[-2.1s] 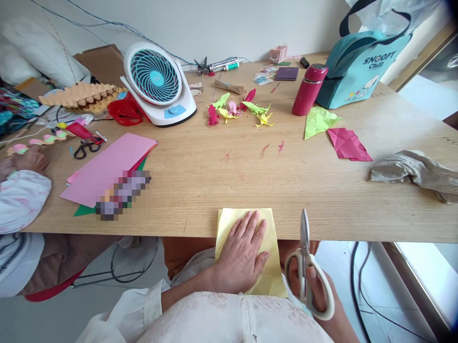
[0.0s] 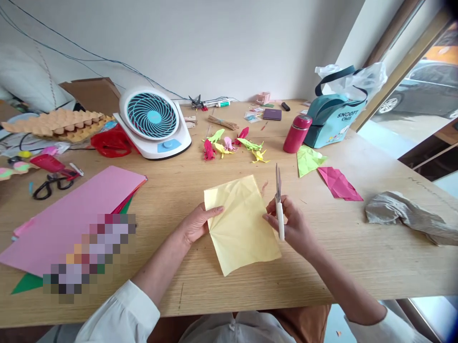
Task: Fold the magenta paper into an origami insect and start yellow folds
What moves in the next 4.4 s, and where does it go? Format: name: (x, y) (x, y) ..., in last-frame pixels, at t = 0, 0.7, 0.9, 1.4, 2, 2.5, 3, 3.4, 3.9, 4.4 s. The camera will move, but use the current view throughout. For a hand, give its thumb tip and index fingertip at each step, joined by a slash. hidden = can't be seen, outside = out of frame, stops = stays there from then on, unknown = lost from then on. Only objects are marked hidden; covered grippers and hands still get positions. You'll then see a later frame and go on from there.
white-handled scissors: (279, 203) (349, 185) (348, 186) (345, 189) stops
creased yellow paper sheet: (241, 224) (228, 216) (227, 217) (232, 212) (235, 207) (238, 203) (241, 200) (280, 179) (299, 184) (303, 183)
creased yellow paper sheet: hidden hidden hidden hidden (205, 213) (208, 209) (211, 206) (224, 200) stops
left hand: (226, 209)/(229, 202) (216, 198)/(216, 197) (216, 198)/(216, 199) (221, 193)/(221, 192) (211, 188)/(215, 195) (208, 188)/(214, 197) (215, 192)/(215, 194) (210, 190)/(212, 192) stops
right hand: (267, 213)/(273, 209) (344, 190)/(356, 199) unknown

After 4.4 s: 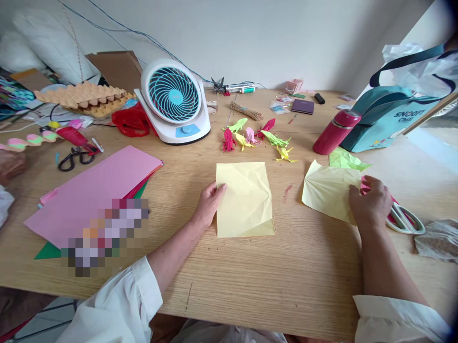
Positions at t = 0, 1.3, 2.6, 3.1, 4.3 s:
creased yellow paper sheet: (331, 191) (330, 189) (330, 189) (330, 189) (266, 188)
creased yellow paper sheet: (244, 199) (239, 189) (265, 191) (250, 187) (273, 178)
left hand: (229, 186)/(229, 189) (219, 180)/(219, 179) unknown
right hand: (352, 186)/(364, 176) (257, 217)/(257, 211) (267, 210)/(259, 203) (281, 197)/(285, 184) (266, 220)/(256, 218)

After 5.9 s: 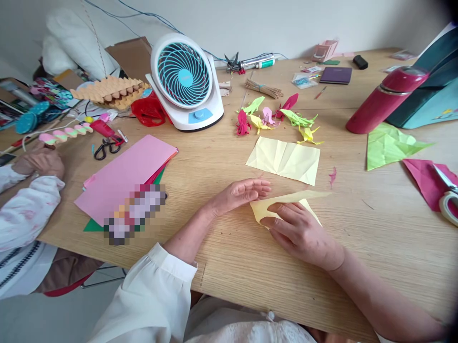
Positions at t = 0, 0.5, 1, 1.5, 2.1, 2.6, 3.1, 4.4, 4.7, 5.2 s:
creased yellow paper sheet: (285, 203) (276, 191) (268, 182) (263, 210) (251, 227) (251, 227) (254, 229) (260, 195) (258, 201) (253, 221)
left hand: (261, 197)/(273, 186) (256, 183)/(258, 185) (244, 171)/(243, 175) (252, 182)/(251, 184) (246, 179)/(253, 177) (250, 184)/(256, 183) (256, 203)/(268, 204) (263, 229)/(282, 209) (243, 232)/(265, 225) (235, 254)/(258, 243)
right hand: (272, 225)/(266, 226) (269, 233)/(255, 223) (307, 198)/(294, 176) (301, 205)/(283, 197) (294, 214)/(271, 210) (293, 213)/(272, 205) (292, 213)/(269, 196) (291, 209)/(286, 209) (292, 216)/(281, 212) (302, 232)/(295, 236)

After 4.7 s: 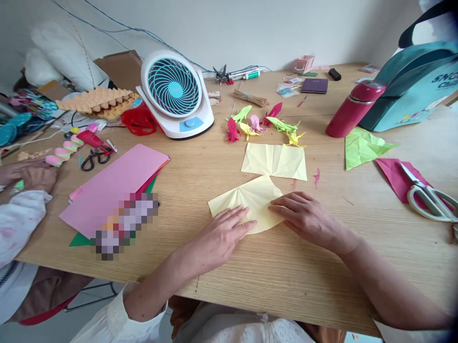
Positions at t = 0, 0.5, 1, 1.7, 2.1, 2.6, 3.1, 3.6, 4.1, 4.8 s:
creased yellow paper sheet: (248, 204) (244, 222) (245, 228) (247, 231) (248, 230) (249, 228) (249, 227) (249, 227) (252, 227) (248, 228)
left hand: (236, 235)/(257, 226) (228, 256)/(250, 244) (258, 289)/(262, 245) (252, 241)/(245, 253) (246, 229)/(243, 238) (243, 225)/(241, 233) (241, 223)/(240, 231) (241, 223)/(240, 230) (242, 223)/(238, 231) (237, 221)/(234, 230)
right hand: (281, 216)/(271, 213) (290, 231)/(285, 235) (281, 245)/(281, 247) (284, 232)/(282, 234) (283, 228)/(279, 225) (288, 222)/(285, 222) (285, 222)/(285, 223) (288, 224)/(285, 220) (302, 234)/(298, 232) (275, 215)/(280, 210)

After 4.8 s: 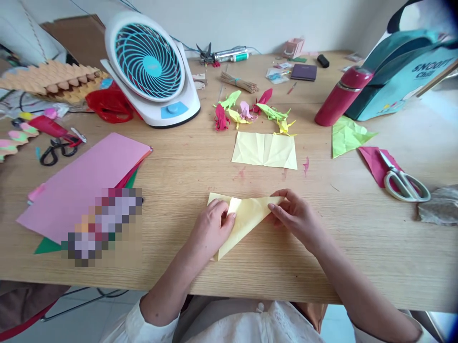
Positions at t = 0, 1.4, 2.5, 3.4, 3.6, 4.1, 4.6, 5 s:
creased yellow paper sheet: (240, 219) (260, 205) (266, 207) (272, 205) (271, 205) (270, 204) (270, 203) (265, 203)
left hand: (230, 214)/(226, 222) (263, 193)/(257, 203) (265, 201)/(259, 212) (266, 200)/(258, 214) (266, 199)/(259, 214) (265, 199)/(259, 213) (265, 199)/(258, 212) (260, 191)/(255, 202)
right hand: (268, 205)/(272, 200) (290, 181)/(283, 184) (297, 180)/(285, 177) (301, 179)/(288, 178) (301, 179)/(289, 178) (300, 179)/(290, 178) stops

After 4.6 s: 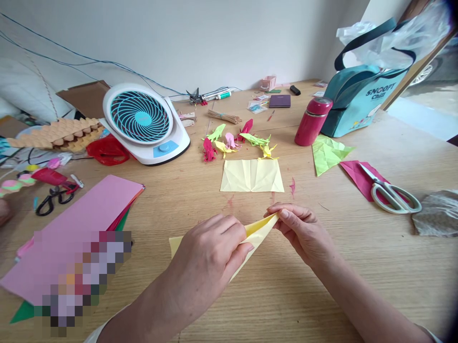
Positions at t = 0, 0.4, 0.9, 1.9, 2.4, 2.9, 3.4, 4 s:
creased yellow paper sheet: (250, 241) (247, 240) (247, 240) (240, 235) (241, 232) (241, 230) (238, 228) (232, 227)
left hand: (245, 237)/(239, 253) (240, 228)/(235, 242) (239, 222)/(234, 235) (229, 217)/(225, 225) (231, 219)/(235, 206) (228, 216)/(226, 226) (223, 216)/(221, 227) (212, 215)/(209, 224)
right hand: (279, 212)/(272, 211) (280, 207)/(273, 206) (283, 204)/(276, 205) (287, 201)/(281, 201) (287, 201)/(283, 201) (287, 202)/(283, 201) (285, 205)/(283, 202) (281, 215)/(281, 219)

